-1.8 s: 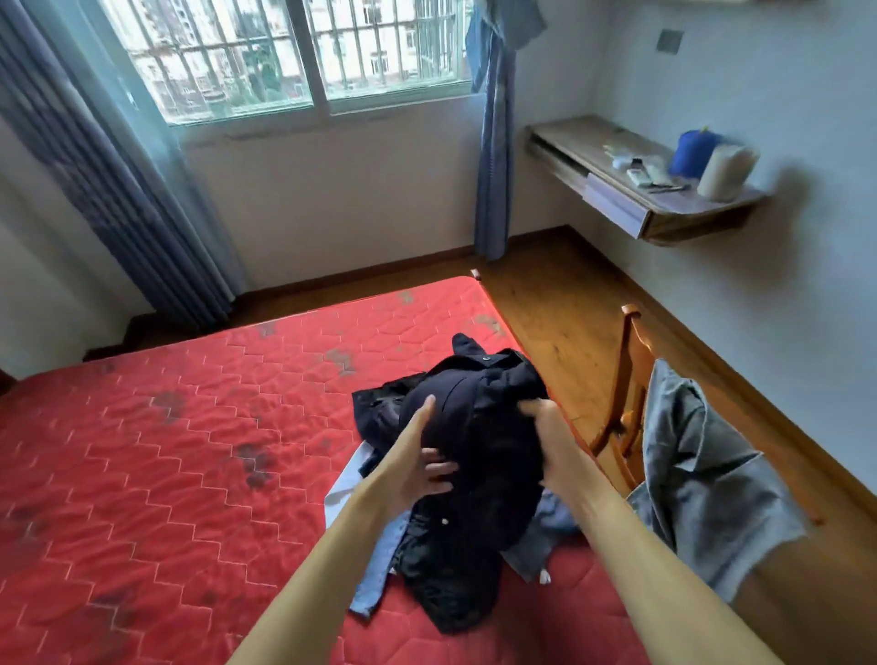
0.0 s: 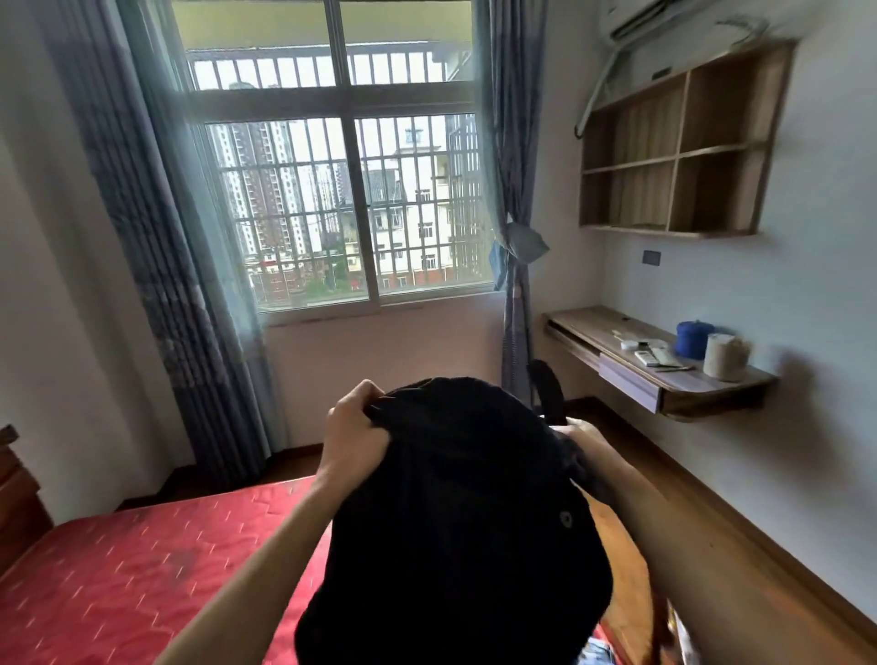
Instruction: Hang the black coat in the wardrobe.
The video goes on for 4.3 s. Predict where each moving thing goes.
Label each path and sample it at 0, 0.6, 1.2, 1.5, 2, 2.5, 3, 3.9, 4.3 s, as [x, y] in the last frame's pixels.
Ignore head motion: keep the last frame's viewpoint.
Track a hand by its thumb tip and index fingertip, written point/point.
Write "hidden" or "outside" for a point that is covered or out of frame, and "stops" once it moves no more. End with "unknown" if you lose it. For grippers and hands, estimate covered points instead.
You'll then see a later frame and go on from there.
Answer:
black coat: [459, 528] [361, 560] [375, 534] [379, 525] [397, 478] [337, 490] [210, 584] hidden hidden
left hand: [381, 430]/[384, 417] [342, 390]/[350, 384] [142, 531]/[127, 541] [299, 532]/[291, 500] [352, 478]/[358, 459] [154, 416]/[107, 426] outside unknown
right hand: [540, 440]/[535, 439] [387, 500]/[412, 465] [390, 320]/[362, 297] [357, 297]/[322, 270] [398, 259]/[356, 225] [421, 263]/[409, 250] [294, 315]/[339, 322] unknown

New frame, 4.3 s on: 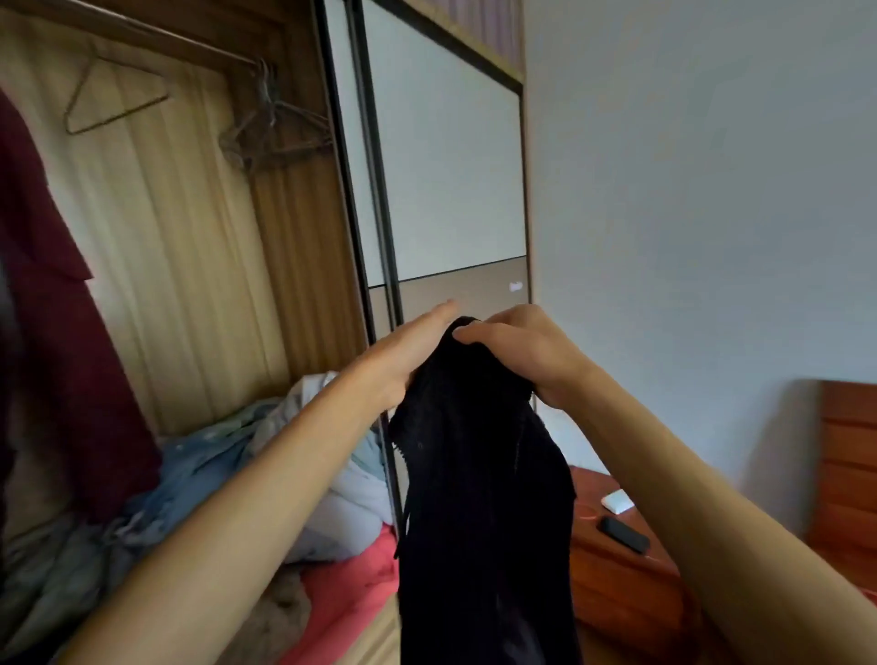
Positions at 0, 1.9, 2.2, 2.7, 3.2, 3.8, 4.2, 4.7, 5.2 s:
black coat: [482, 507] [163, 347] [163, 347] [160, 329] [208, 351] [325, 434] [374, 485] [437, 547] [454, 543]
purple wire hanger: [115, 96] hidden [96, 88] [74, 43] [157, 188] [320, 316] [380, 359] [508, 426] [527, 454]
left hand: [463, 301]/[471, 338] [141, 276]/[149, 291] [145, 276]/[153, 291] [143, 274]/[151, 288] [181, 273]/[191, 282] [293, 326]/[295, 346] [364, 369]/[351, 399] [407, 446]/[413, 445] [457, 470]/[448, 471]

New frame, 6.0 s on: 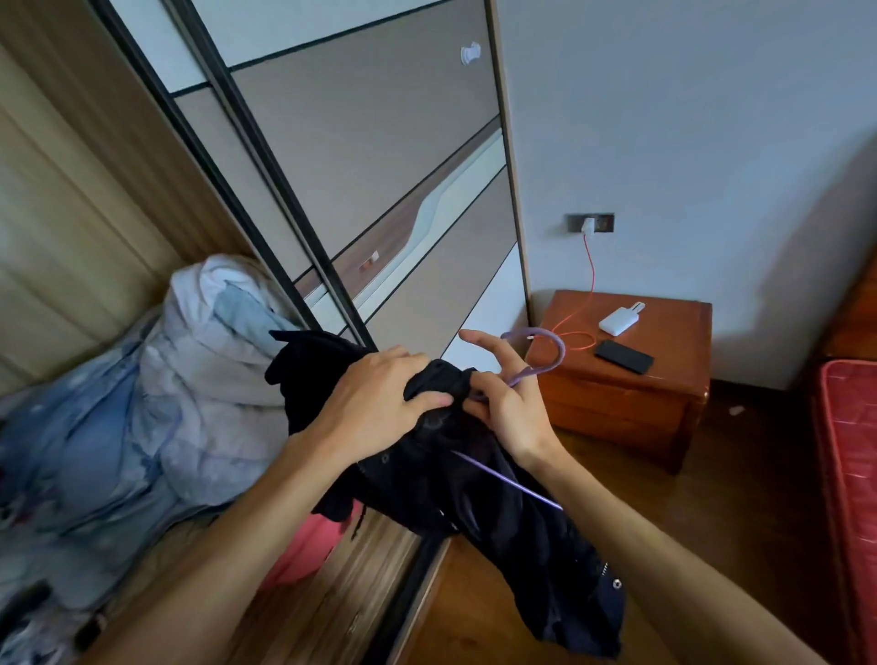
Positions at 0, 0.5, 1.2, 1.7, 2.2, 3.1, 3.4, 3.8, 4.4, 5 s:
black coat: [445, 480] [447, 483] [354, 489] [322, 543] [290, 503] [120, 366] [28, 332] outside outside outside
purple wire hanger: [486, 432] [480, 405] [393, 390] [241, 434] [221, 413] outside outside outside hidden hidden
left hand: [452, 394]/[424, 395] [444, 371]/[435, 368] [339, 371]/[288, 386] [179, 427]/[170, 422] [192, 423]/[186, 421] outside outside outside outside outside
right hand: [480, 386]/[460, 341] [576, 446]/[603, 417] [460, 477]/[461, 422] [412, 429]/[439, 429] [313, 369]/[353, 377] [111, 169]/[196, 203] outside/[27, 157] outside outside unknown

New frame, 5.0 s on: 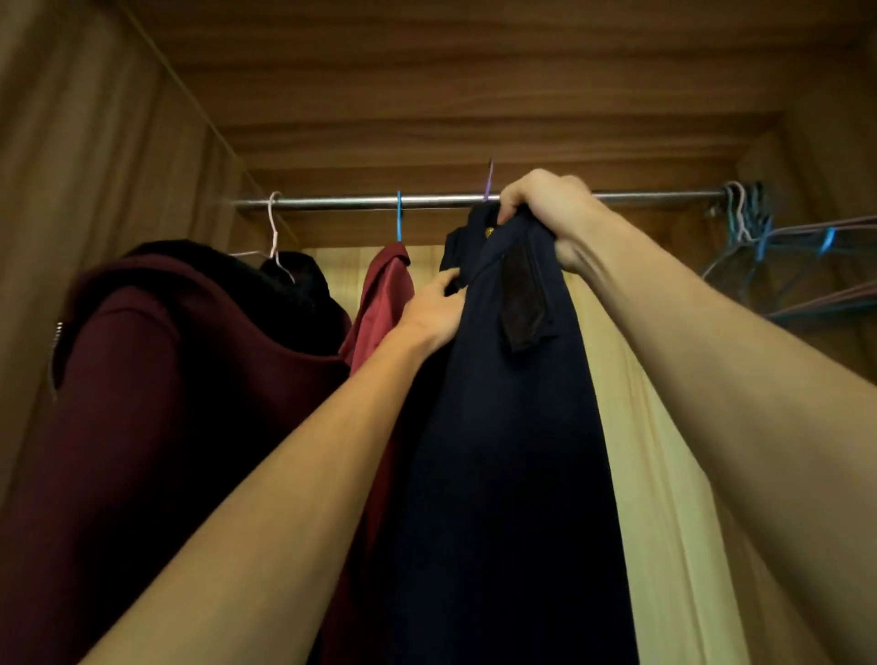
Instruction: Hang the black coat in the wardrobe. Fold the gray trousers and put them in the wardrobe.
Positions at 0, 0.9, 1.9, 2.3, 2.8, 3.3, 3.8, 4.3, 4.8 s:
black coat: [507, 459] [570, 598] outside outside hidden hidden hidden hidden hidden
purple wire hanger: [486, 196] [474, 278] hidden hidden hidden hidden hidden hidden hidden
left hand: [486, 289]/[466, 277] [438, 461]/[450, 422] outside unknown
right hand: [507, 225]/[507, 209] [588, 391]/[589, 354] outside unknown

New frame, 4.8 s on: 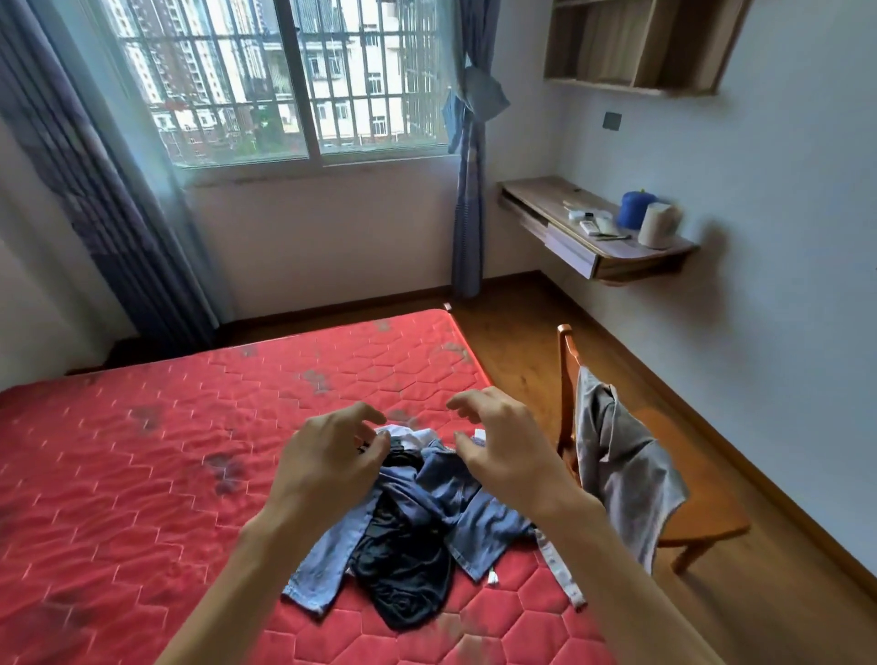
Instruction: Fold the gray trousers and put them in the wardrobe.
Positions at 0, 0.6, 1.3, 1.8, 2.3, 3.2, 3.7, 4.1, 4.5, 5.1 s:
gray trousers: [623, 466] [623, 466] [618, 473] [624, 435] [599, 443] [220, 581] outside outside outside outside
left hand: [389, 429]/[388, 415] [465, 424]/[466, 423] [640, 429]/[643, 424] [672, 394]/[657, 420] [571, 394]/[587, 384] outside outside outside outside outside
right hand: [456, 431]/[446, 398] [547, 453]/[539, 435] [678, 476]/[669, 496] [646, 414]/[653, 392] [637, 446]/[597, 462] [134, 584]/[157, 539] outside outside outside outside

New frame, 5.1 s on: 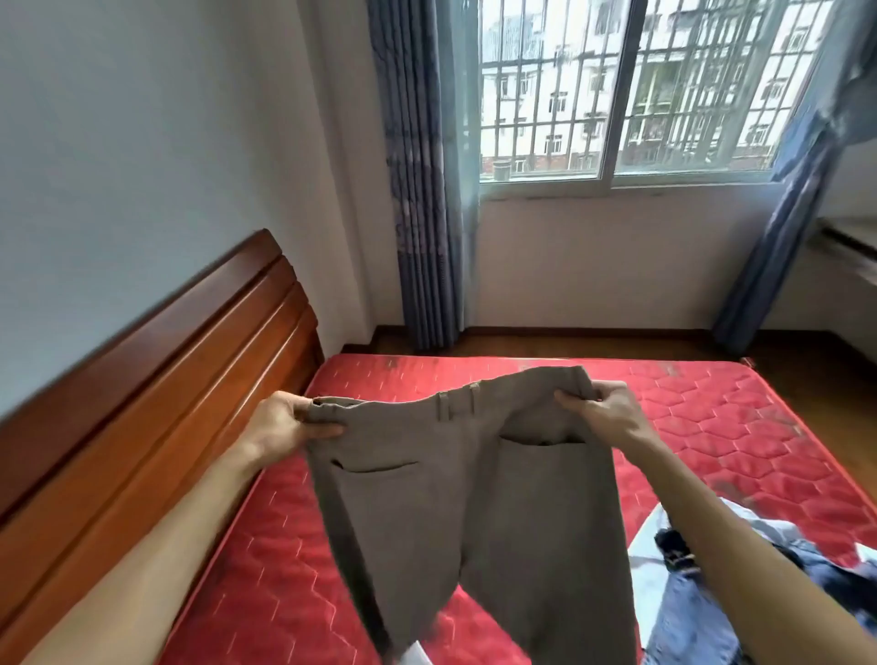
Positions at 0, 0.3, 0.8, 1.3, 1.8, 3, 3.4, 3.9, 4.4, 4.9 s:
gray trousers: [473, 521] [465, 388] [453, 178] [442, 472] outside outside outside outside outside outside
left hand: [344, 436]/[342, 419] [360, 268]/[360, 265] [287, 2]/outside [305, 520]/[343, 504] outside outside outside outside outside outside
right hand: [557, 397]/[557, 400] [540, 233]/[545, 240] outside [563, 494]/[545, 480] outside outside outside outside outside outside

